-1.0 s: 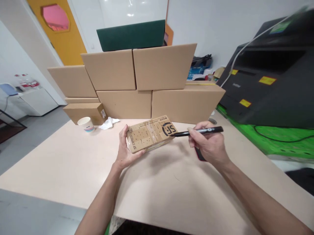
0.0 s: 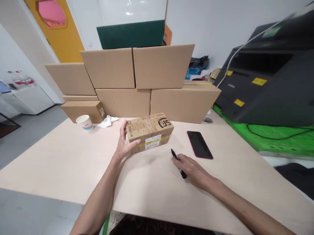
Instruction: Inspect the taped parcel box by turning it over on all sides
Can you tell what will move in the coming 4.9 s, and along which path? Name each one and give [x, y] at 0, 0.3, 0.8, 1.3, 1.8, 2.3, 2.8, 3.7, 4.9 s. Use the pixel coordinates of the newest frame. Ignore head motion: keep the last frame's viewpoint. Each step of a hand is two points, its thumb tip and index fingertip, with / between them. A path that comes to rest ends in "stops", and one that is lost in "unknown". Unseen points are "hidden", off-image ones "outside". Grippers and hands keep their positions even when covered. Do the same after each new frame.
small SF parcel box with yellow tape: [150, 133] [150, 133] [141, 135] [141, 135] [141, 135] [141, 135] [141, 135] [141, 135] [150, 132]
black smartphone with red edge: [199, 144] [199, 144] [196, 141] [196, 141] [163, 139] [155, 135] [158, 137] [196, 141] [195, 140]
left hand: [140, 141]/[126, 120] [137, 139]/[125, 120] [144, 146]/[124, 132] [167, 167]/[167, 153] [167, 154]/[165, 146] [160, 149]/[158, 138] [162, 151]/[160, 136] [167, 159]/[167, 141] [126, 128]/[129, 123]
right hand: [184, 166]/[172, 163] [186, 157]/[177, 150] [190, 143]/[206, 134] [197, 139]/[200, 136] [168, 139]/[169, 131] [164, 135]/[162, 129] [164, 140]/[163, 133] [198, 139]/[201, 139] [169, 143]/[168, 130]

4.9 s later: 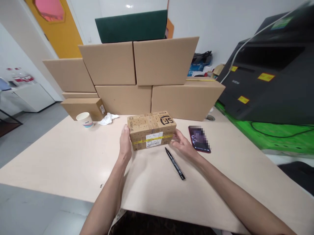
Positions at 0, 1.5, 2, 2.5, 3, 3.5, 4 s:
small SF parcel box with yellow tape: [151, 130] [168, 120] [165, 126] [160, 128] [161, 123] [159, 122] [165, 112]
left hand: [126, 125]/[129, 120] [132, 127]/[143, 124] [128, 128]/[129, 118] [140, 133]/[135, 120] [133, 128]/[139, 124] [136, 130]/[135, 120] [130, 127]/[137, 120]

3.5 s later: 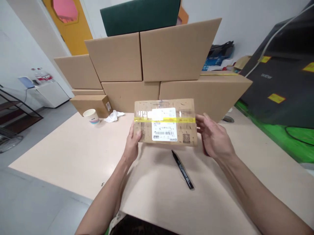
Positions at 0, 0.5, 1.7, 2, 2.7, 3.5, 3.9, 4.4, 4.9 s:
small SF parcel box with yellow tape: [165, 122] [171, 111] [169, 124] [175, 128] [181, 132] [184, 134] [190, 124] [177, 124] [168, 122]
left hand: [139, 130]/[139, 118] [133, 126]/[141, 118] [139, 132]/[134, 116] [143, 130]/[147, 126] [165, 158]/[155, 125] [146, 132]/[159, 133] [156, 138]/[161, 136] [142, 128]/[151, 126] [148, 134]/[134, 118]
right hand: [204, 115]/[191, 116] [223, 114]/[209, 105] [217, 119]/[205, 105] [213, 140]/[200, 113] [209, 112]/[208, 104] [228, 116]/[205, 104] [224, 106]/[219, 104] [215, 110]/[209, 105] [198, 114]/[187, 116]

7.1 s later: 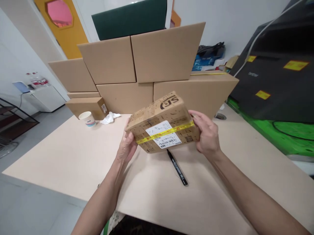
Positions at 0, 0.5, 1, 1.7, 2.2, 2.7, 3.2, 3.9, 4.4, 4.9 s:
small SF parcel box with yellow tape: [162, 125] [161, 133] [160, 133] [152, 123] [152, 130] [159, 130] [160, 128] [156, 139] [165, 131] [162, 126]
left hand: [132, 131]/[132, 118] [132, 137]/[133, 123] [135, 131]/[136, 122] [112, 126]/[122, 119] [124, 128]/[118, 120] [140, 132]/[146, 130] [147, 139]/[129, 121] [129, 127]/[129, 130] [148, 144]/[133, 118] [137, 129]/[146, 126]
right hand: [193, 115]/[189, 112] [186, 115]/[179, 117] [181, 124]/[179, 121] [194, 124]/[184, 119] [180, 123]/[173, 122] [184, 130]/[182, 122] [172, 135]/[178, 110] [170, 149]/[177, 128] [185, 119]/[180, 111] [180, 130]/[179, 111]

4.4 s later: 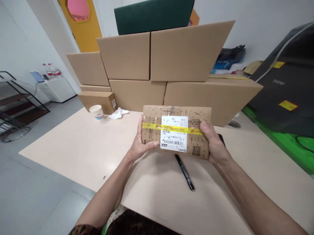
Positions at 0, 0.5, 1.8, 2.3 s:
small SF parcel box with yellow tape: [176, 131] [173, 126] [167, 129] [168, 127]
left hand: [157, 143]/[143, 115] [146, 127]/[155, 124] [158, 148]/[141, 116] [159, 146]/[143, 117]
right hand: [200, 121]/[193, 113] [193, 132]/[193, 112] [195, 122]/[187, 134] [192, 168]/[177, 164]

